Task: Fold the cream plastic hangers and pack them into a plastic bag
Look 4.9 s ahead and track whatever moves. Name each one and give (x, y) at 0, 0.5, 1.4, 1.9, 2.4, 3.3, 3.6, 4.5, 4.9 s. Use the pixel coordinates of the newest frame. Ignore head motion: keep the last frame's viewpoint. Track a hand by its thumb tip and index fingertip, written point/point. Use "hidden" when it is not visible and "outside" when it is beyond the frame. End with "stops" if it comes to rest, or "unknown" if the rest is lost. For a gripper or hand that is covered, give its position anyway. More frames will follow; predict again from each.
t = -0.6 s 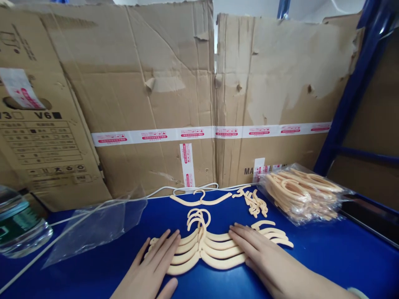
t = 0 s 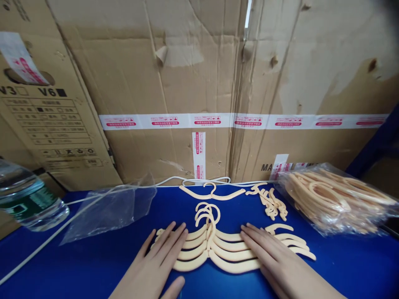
cream plastic hanger: (212, 196) (212, 196) (212, 196) (212, 196) (211, 195) (202, 248) (207, 249) (207, 259) (208, 263)
cream plastic hanger: (209, 252) (207, 254) (209, 266) stops
cream hanger end piece: (254, 190) (254, 190) (254, 190) (254, 190) (259, 201) (274, 237) (272, 221) (277, 238) (279, 235)
left hand: (180, 275)/(190, 235) (179, 275)/(189, 235) (180, 272)/(188, 234) (189, 220)/(195, 207) (202, 203)/(203, 194) (172, 267)/(185, 260) (170, 269)/(187, 263) (170, 274)/(185, 273) (168, 276)/(184, 276)
right hand: (268, 269)/(240, 236) (266, 272)/(243, 239) (262, 274)/(241, 240) (257, 200)/(256, 194) unknown

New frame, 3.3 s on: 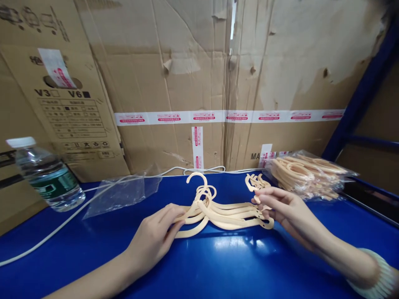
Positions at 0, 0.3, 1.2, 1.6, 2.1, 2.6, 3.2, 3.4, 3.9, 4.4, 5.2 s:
cream plastic hanger: (203, 208) (207, 208) (208, 213) (208, 217) (207, 208) (208, 212) (210, 221) stops
cream hanger end piece: (257, 198) (256, 188) (259, 197) (261, 196) (265, 195) (275, 210) (275, 226) (274, 224) (280, 226) (280, 226) (285, 225)
pile of small cream hanger pieces: (257, 182) (257, 182) (257, 182) (257, 182) (257, 182) (257, 182) (257, 182) (257, 182) (257, 182) (252, 183) (244, 176)
left hand: (181, 219)/(191, 214) (180, 220)/(193, 214) (180, 223)/(191, 220) (178, 225)/(191, 223) (182, 227)/(192, 220) (183, 227)/(190, 226) (185, 232)/(187, 240) (183, 227)/(186, 233) (183, 228)/(189, 232) (183, 228)/(188, 234) (186, 227)/(191, 201)
right hand: (260, 195)/(255, 194) (254, 202)/(260, 206) (251, 209)/(254, 215) (250, 213)/(256, 217) (251, 207)/(255, 211) (278, 202)/(276, 203) (277, 223)/(278, 222) (278, 219)/(279, 219) (276, 180)/(258, 180) (252, 185)/(246, 182) (234, 233)/(230, 201)

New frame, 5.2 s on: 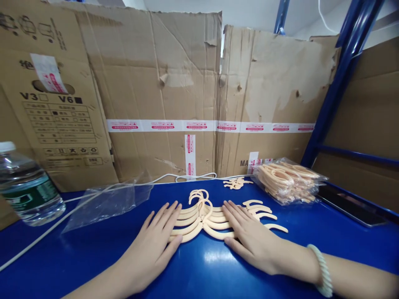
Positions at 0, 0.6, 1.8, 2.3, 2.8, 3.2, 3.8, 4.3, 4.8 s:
cream plastic hanger: (203, 226) (208, 203) (208, 203) (208, 203) (208, 203) (208, 205) (218, 191) (226, 207) (225, 214)
cream plastic hanger: (203, 219) (208, 198) stops
cream plastic hanger: (203, 213) (207, 195) stops
cream plastic hanger: (203, 208) (207, 191) stops
cream plastic hanger: (203, 204) (207, 188) stops
cream hanger end piece: (272, 228) (262, 203) hidden (253, 201) (253, 201) (261, 202) hidden hidden hidden
cream hanger end piece: hidden hidden hidden (240, 174) (192, 241) (173, 225) (152, 219) (157, 219) (155, 219)
left hand: (179, 235)/(183, 209) (192, 211)/(188, 195) (199, 274)/(213, 244) (197, 267)/(211, 241) (198, 252)/(204, 234) (185, 221)/(163, 225) (175, 222)/(169, 220) (171, 220)/(165, 228) (171, 223)/(162, 232)
right hand: (226, 238)/(222, 207) (227, 211)/(222, 192) (237, 193)/(233, 189) (244, 184)/(233, 177) (226, 271)/(206, 240) (232, 208)/(229, 212) (238, 205)/(233, 202) (242, 212)/(239, 211) (242, 215)/(241, 215)

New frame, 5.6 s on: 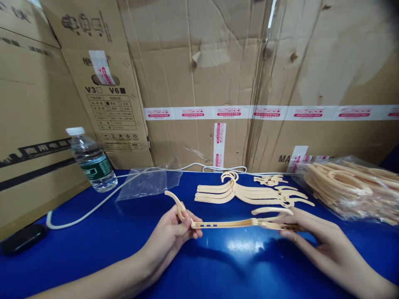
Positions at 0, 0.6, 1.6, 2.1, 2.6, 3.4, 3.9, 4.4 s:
cream plastic hanger: (255, 222) (253, 214) (244, 212) (241, 211) stops
cream hanger end piece: hidden hidden hidden (340, 227) (310, 215) (322, 223) stops
cream hanger end piece: (180, 207) (175, 206) (178, 216) (179, 221) (183, 211) (176, 213) stops

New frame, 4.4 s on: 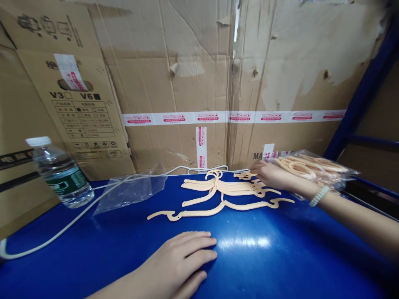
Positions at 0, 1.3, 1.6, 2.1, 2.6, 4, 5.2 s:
cream plastic hanger: (216, 189) (217, 189) (227, 171) (244, 195) (244, 204) (238, 186) (227, 208)
cream hanger end piece: (252, 172) (181, 218) (165, 208) (163, 207) (170, 208) (168, 207) (166, 218)
left hand: (200, 272)/(223, 260) (197, 225)/(179, 230) (185, 212)/(181, 217) (186, 208)/(180, 215) (187, 212)/(183, 221) (203, 257)/(209, 250) (205, 280)/(210, 240)
right hand: (256, 172)/(249, 176) (237, 192)/(240, 196) (248, 185)/(251, 187) (259, 206)/(254, 204) (260, 209)/(254, 207) (258, 209)/(255, 208) (255, 210)/(252, 216)

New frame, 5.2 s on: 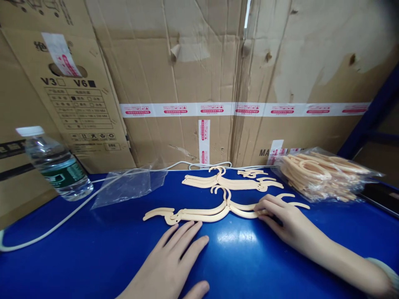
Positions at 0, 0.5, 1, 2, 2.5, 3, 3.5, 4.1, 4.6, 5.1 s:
left hand: (204, 285)/(210, 241) (199, 276)/(208, 240) (204, 277)/(208, 241) (199, 273)/(207, 238) (199, 274)/(207, 237) (206, 279)/(210, 240) (207, 288)/(212, 245) (205, 284)/(212, 246) (216, 274)/(216, 249) (221, 268)/(230, 260)
right hand: (260, 212)/(257, 217) (280, 190)/(275, 190) (273, 212)/(259, 204) (266, 209)/(256, 211) (266, 209)/(257, 211) (266, 209)/(256, 211) (266, 209)/(257, 212) (265, 232)/(260, 238) (261, 172)/(261, 175) (247, 175)/(248, 170)

